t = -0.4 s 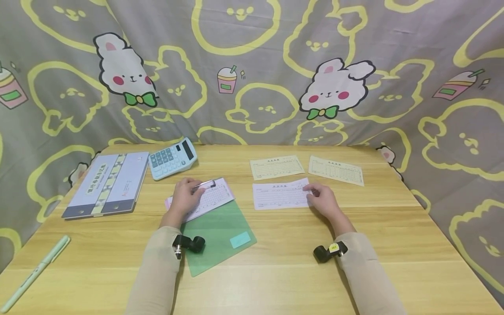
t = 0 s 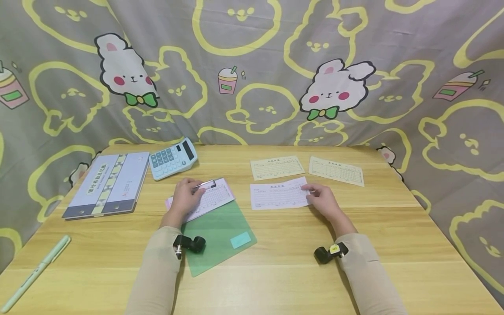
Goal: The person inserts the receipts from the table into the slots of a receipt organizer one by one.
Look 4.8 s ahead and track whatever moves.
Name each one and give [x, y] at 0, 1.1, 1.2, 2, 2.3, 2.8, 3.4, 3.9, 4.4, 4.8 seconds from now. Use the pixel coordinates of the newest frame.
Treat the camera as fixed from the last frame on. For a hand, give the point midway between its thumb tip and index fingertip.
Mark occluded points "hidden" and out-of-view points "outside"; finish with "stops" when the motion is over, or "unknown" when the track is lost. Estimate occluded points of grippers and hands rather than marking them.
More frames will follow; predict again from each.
white paper receipt: [280, 194] [245, 198] [238, 201] [215, 208] [211, 207] [208, 205] [206, 203] [205, 202] stops
right hand: [306, 194] [271, 190] [265, 192] [240, 197] [234, 198] [229, 198] [228, 196] [228, 195] [227, 192] [226, 191]

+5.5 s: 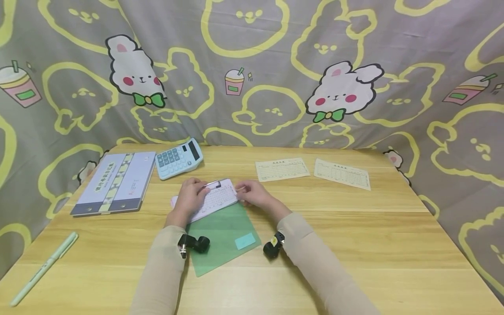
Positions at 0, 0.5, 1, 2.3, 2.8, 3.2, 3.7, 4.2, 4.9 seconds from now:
right hand: [236, 194] [264, 189] [309, 174] unknown

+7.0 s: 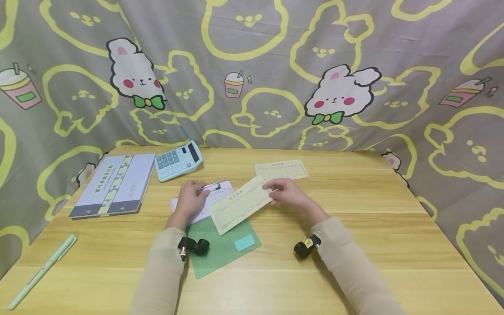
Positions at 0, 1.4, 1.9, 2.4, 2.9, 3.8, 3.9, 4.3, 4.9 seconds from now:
yellow paper receipt: [241, 204] [215, 210] [212, 210] [210, 207] [209, 205] [207, 203] stops
right hand: [267, 193] [238, 201] [237, 202] [235, 201] [234, 201] [231, 196] [231, 196] [230, 195] [247, 187]

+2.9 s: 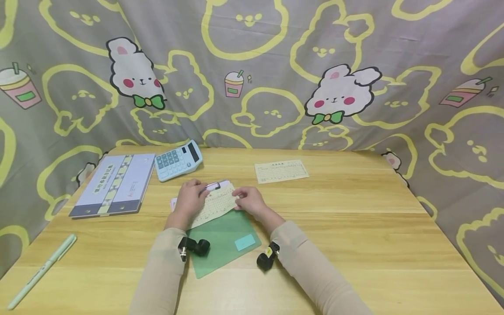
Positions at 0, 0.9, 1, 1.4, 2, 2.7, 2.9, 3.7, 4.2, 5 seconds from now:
right hand: [234, 200] [231, 196] [231, 196] [230, 195] [247, 187] [297, 162] [303, 161] [301, 167] [300, 169] [300, 172]

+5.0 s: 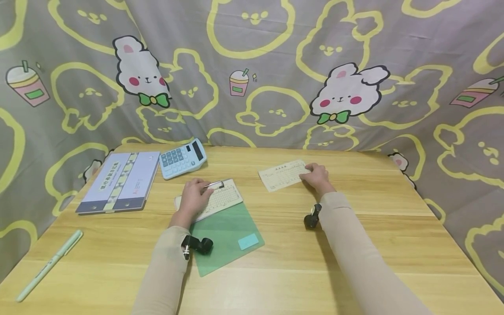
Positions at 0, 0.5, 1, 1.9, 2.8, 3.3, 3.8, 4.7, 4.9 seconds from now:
yellow paper receipt: [284, 176] [287, 178] [286, 179] [288, 183] [255, 196] [233, 205] [224, 208] [218, 208] [218, 208]
right hand: [305, 172] [308, 170] [309, 172] [313, 184] [282, 191] [258, 199] [247, 200] [240, 201] [242, 200]

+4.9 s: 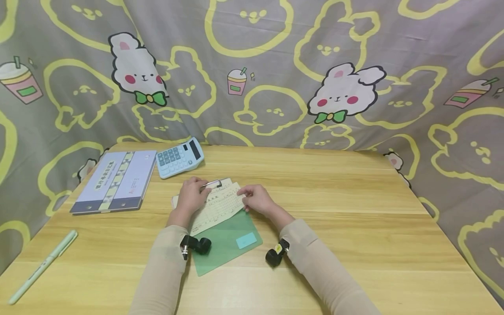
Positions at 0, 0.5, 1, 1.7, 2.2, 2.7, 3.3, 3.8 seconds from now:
yellow paper receipt: [217, 207] [217, 206] [212, 203] [212, 202] [211, 201] stops

